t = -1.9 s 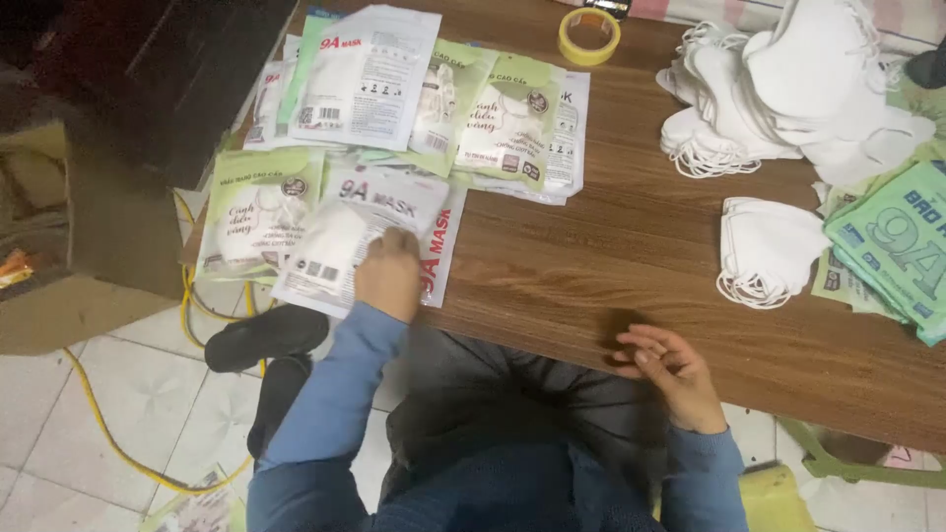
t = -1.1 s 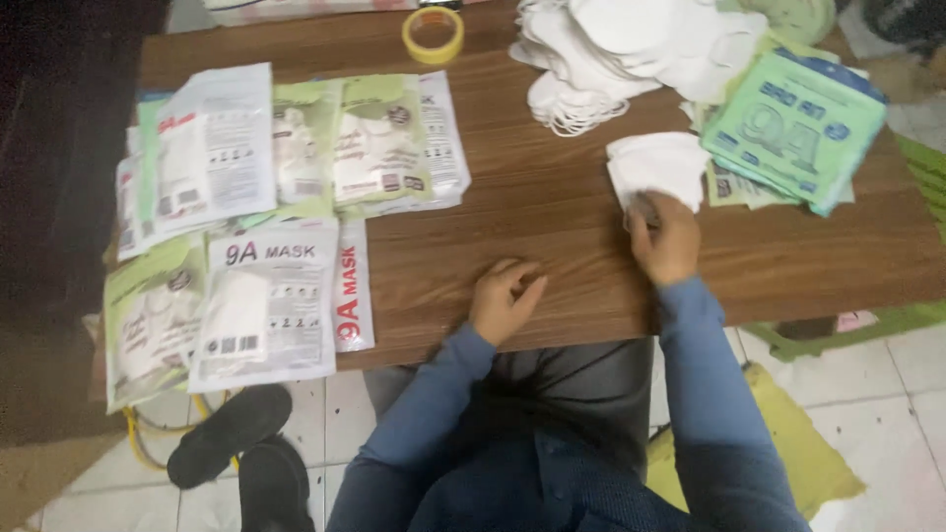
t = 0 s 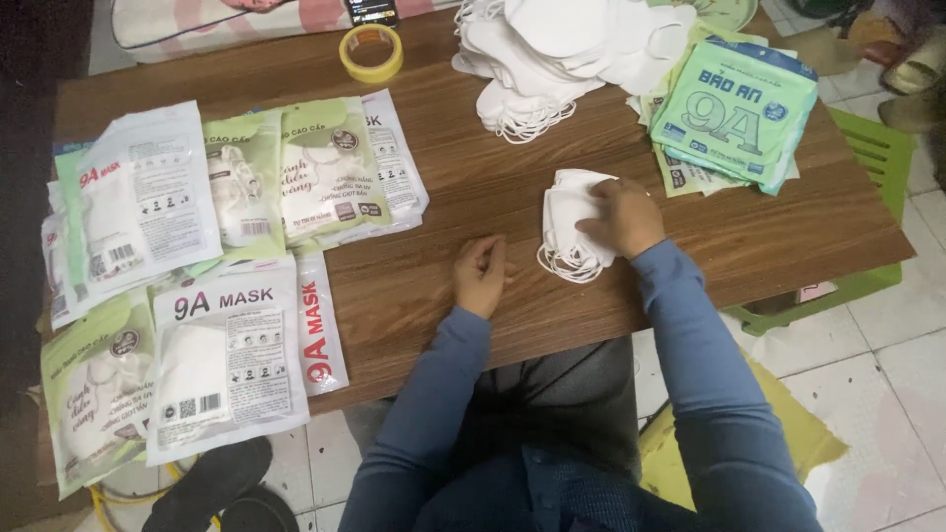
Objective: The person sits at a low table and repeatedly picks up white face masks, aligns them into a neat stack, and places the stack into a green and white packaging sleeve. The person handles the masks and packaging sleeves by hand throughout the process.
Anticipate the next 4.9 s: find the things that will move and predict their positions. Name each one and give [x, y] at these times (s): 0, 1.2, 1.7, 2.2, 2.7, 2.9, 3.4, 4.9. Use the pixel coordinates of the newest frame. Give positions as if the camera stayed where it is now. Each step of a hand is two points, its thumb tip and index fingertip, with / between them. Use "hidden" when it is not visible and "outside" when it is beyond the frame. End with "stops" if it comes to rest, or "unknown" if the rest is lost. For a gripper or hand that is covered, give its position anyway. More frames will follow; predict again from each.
white face mask: hidden [598, 219] [534, 291] [530, 275] [529, 270] [529, 270] [505, 278] hidden
white face mask: hidden hidden hidden hidden hidden [596, 216] [551, 274] [531, 273]
left hand: [501, 244]/[505, 239] [500, 244]/[503, 241] [519, 259]/[526, 253] [504, 251]/[510, 242] stops
right hand: [580, 226]/[593, 193] [594, 238]/[596, 211] [525, 282]/[530, 262] [584, 242]/[604, 202] [586, 242]/[609, 201] [591, 238]/[604, 208] [547, 281]/[554, 247] [585, 234]/[607, 206]

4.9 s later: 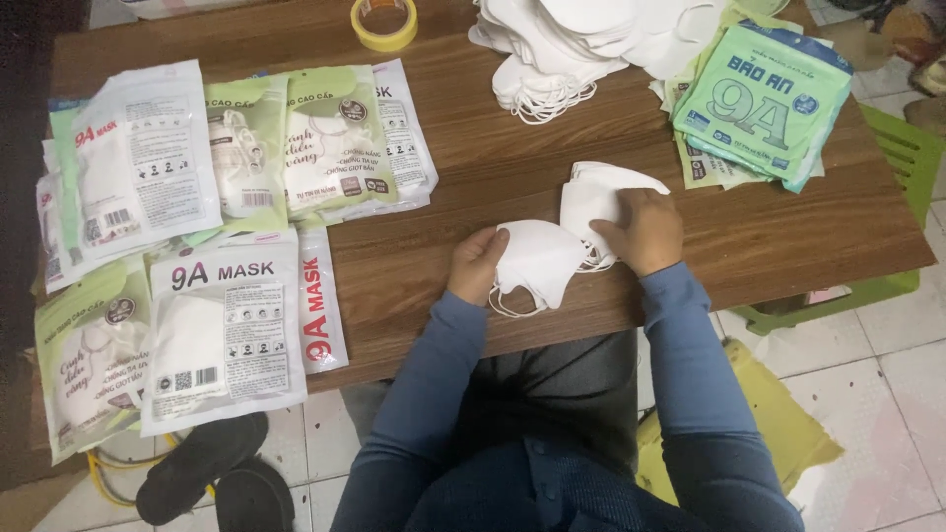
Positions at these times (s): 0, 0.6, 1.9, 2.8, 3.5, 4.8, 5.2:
white face mask: hidden hidden hidden [600, 203] [586, 245] [534, 267] [537, 262]
left hand: [507, 232]/[514, 228] [507, 232]/[514, 230] [508, 231]/[513, 230] [506, 231]/[512, 230] [506, 230]/[510, 228] [514, 239]/[515, 233] [502, 238]/[498, 214]
right hand: [596, 223]/[621, 195] [596, 227]/[616, 207] [610, 222]/[618, 190] [607, 222]/[612, 206] [588, 224]/[591, 208] [544, 239]/[550, 230] [601, 219]/[627, 185]

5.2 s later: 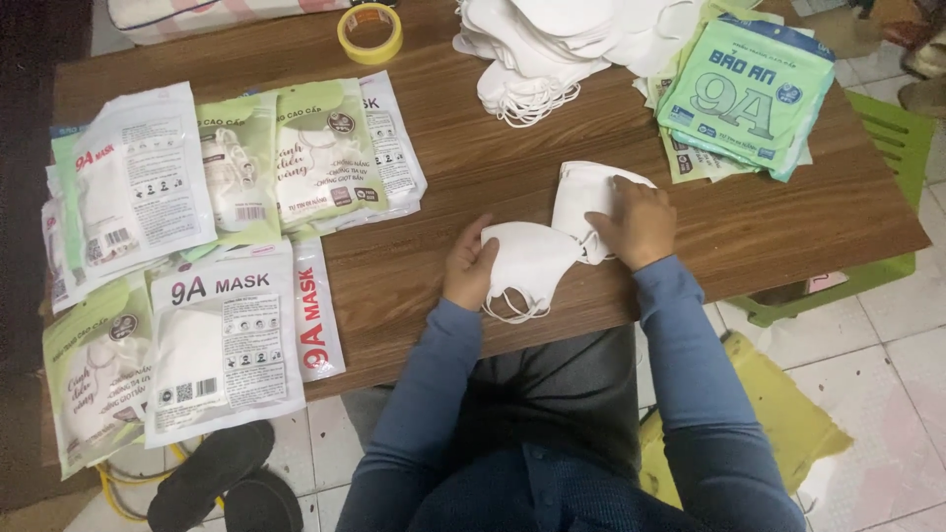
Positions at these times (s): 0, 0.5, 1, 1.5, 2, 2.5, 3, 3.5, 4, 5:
white face mask: hidden [596, 199] [621, 180] [526, 266] [531, 268] [530, 267] [528, 264] hidden hidden hidden
white face mask: hidden hidden hidden hidden hidden [592, 198] [595, 198] [529, 266] stops
left hand: [493, 240]/[488, 217] [493, 241]/[504, 228] stops
right hand: [591, 217]/[615, 182] [594, 216]/[610, 180] [648, 170]/[658, 164] [531, 242]/[535, 231] [590, 198]/[608, 171] [602, 213]/[626, 181] [625, 174]/[634, 165] [540, 237]/[543, 232] [593, 187]/[602, 169] [595, 204]/[623, 175]

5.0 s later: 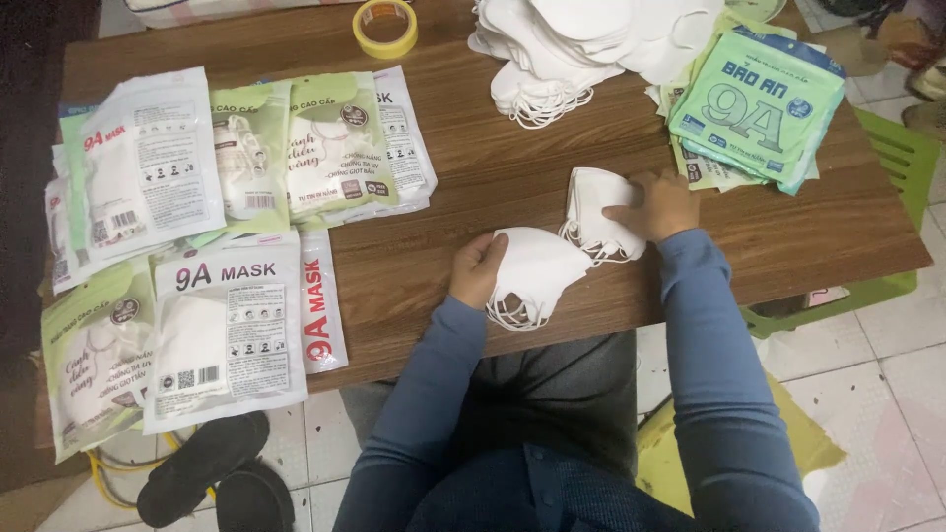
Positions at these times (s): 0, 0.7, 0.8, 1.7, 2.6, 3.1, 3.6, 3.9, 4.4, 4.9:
white face mask: [606, 207] [612, 208] [617, 196] [542, 268] [541, 268] hidden hidden hidden hidden hidden
white face mask: hidden hidden hidden [595, 202] [605, 206] [564, 256] [537, 270] stops
left hand: [507, 236]/[514, 236] [506, 243]/[495, 211] [506, 244]/[509, 226] [507, 240]/[509, 235] [509, 239]/[511, 235] [503, 235]/[512, 234] [510, 237]/[518, 240] [506, 234]/[514, 237] stops
right hand: [604, 210]/[633, 183] [638, 188]/[640, 185] [649, 174]/[656, 167] [606, 192]/[618, 180] [621, 198]/[632, 184] [572, 233]/[580, 225] [545, 248]/[553, 243] [606, 208]/[631, 181] [601, 215]/[639, 172] [637, 194]/[651, 184]

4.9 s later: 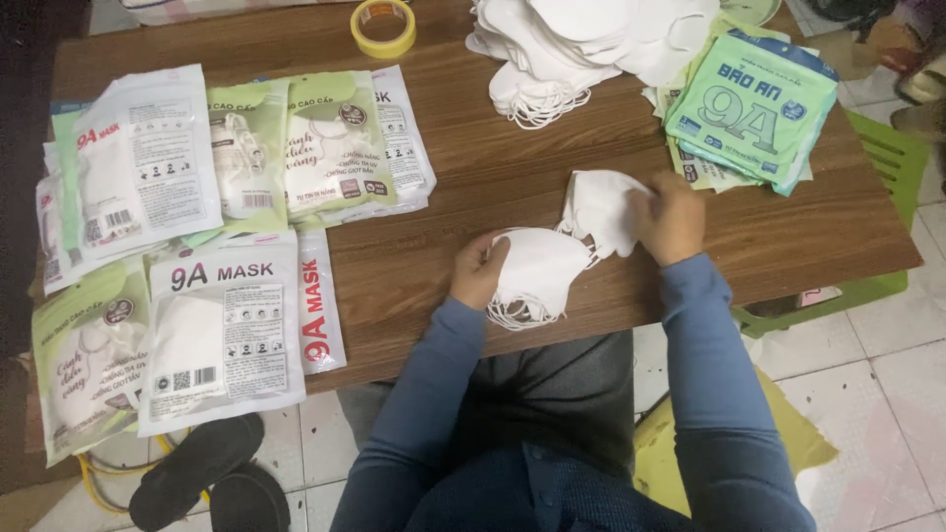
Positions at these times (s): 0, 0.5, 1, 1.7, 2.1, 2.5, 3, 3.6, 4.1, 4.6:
white face mask: [610, 208] [555, 259] [541, 267] [536, 264] hidden hidden hidden hidden hidden hidden
white face mask: hidden hidden [595, 203] [611, 195] [547, 256] [533, 263] [515, 251] [534, 263] [518, 256] [519, 240]
white face mask: hidden hidden hidden hidden hidden hidden [598, 203] [595, 203] [584, 196] [573, 201]
aligned stack of white masks: [535, 273] [528, 280] [536, 274] [533, 272] [526, 274] [530, 271] [523, 268] [530, 272] [516, 265] [518, 248]
left hand: [506, 236]/[508, 234] [505, 239]/[513, 230] [509, 239]/[509, 240] [505, 238]/[511, 237] [495, 232]/[504, 229] [503, 236]/[510, 234] [477, 223]/[484, 217] [500, 232]/[508, 232] [485, 227]/[487, 222] [484, 213]/[487, 212]
right hand: [633, 193]/[646, 184] [568, 234]/[571, 226] [609, 208]/[622, 189] [647, 181]/[655, 177] [566, 229]/[569, 218] [554, 227]/[555, 220] [607, 218]/[639, 195] [605, 219]/[629, 196] [588, 208]/[623, 181] [589, 209]/[605, 184]

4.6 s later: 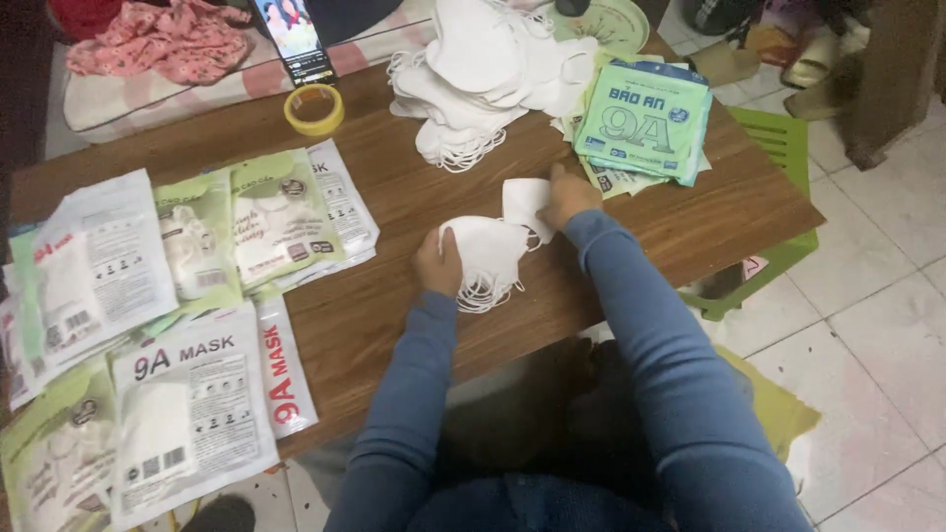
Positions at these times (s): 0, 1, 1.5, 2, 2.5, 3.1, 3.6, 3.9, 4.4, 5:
white face mask: [528, 204] [486, 226] [486, 221] [491, 220] [474, 242] [500, 215] [521, 194] [533, 181] [535, 179] [491, 208]
white face mask: hidden [553, 160] [544, 174] [546, 153] [487, 191] [483, 217] [447, 211] [451, 212] [463, 220] [445, 221]
aligned stack of white masks: [485, 259] [488, 233] [486, 228] [490, 229] [484, 246] [488, 230] [515, 231] [542, 193] [545, 190] [554, 168]
left hand: [445, 231]/[449, 230] [455, 205]/[456, 203] [447, 207]/[429, 183] [453, 210]/[454, 195] [430, 200]/[446, 202] [442, 200]/[446, 197] [415, 202]/[411, 189] [418, 203]/[423, 197] [428, 204]/[432, 198] [433, 200]/[438, 196]
right hand: [543, 209]/[555, 183] [495, 208]/[498, 207] [552, 193]/[566, 153] [552, 164]/[564, 147] [502, 192]/[496, 188] [498, 192]/[506, 175] [506, 222]/[508, 171] [550, 185]/[550, 148] [556, 187]/[554, 151] [490, 197]/[491, 193]

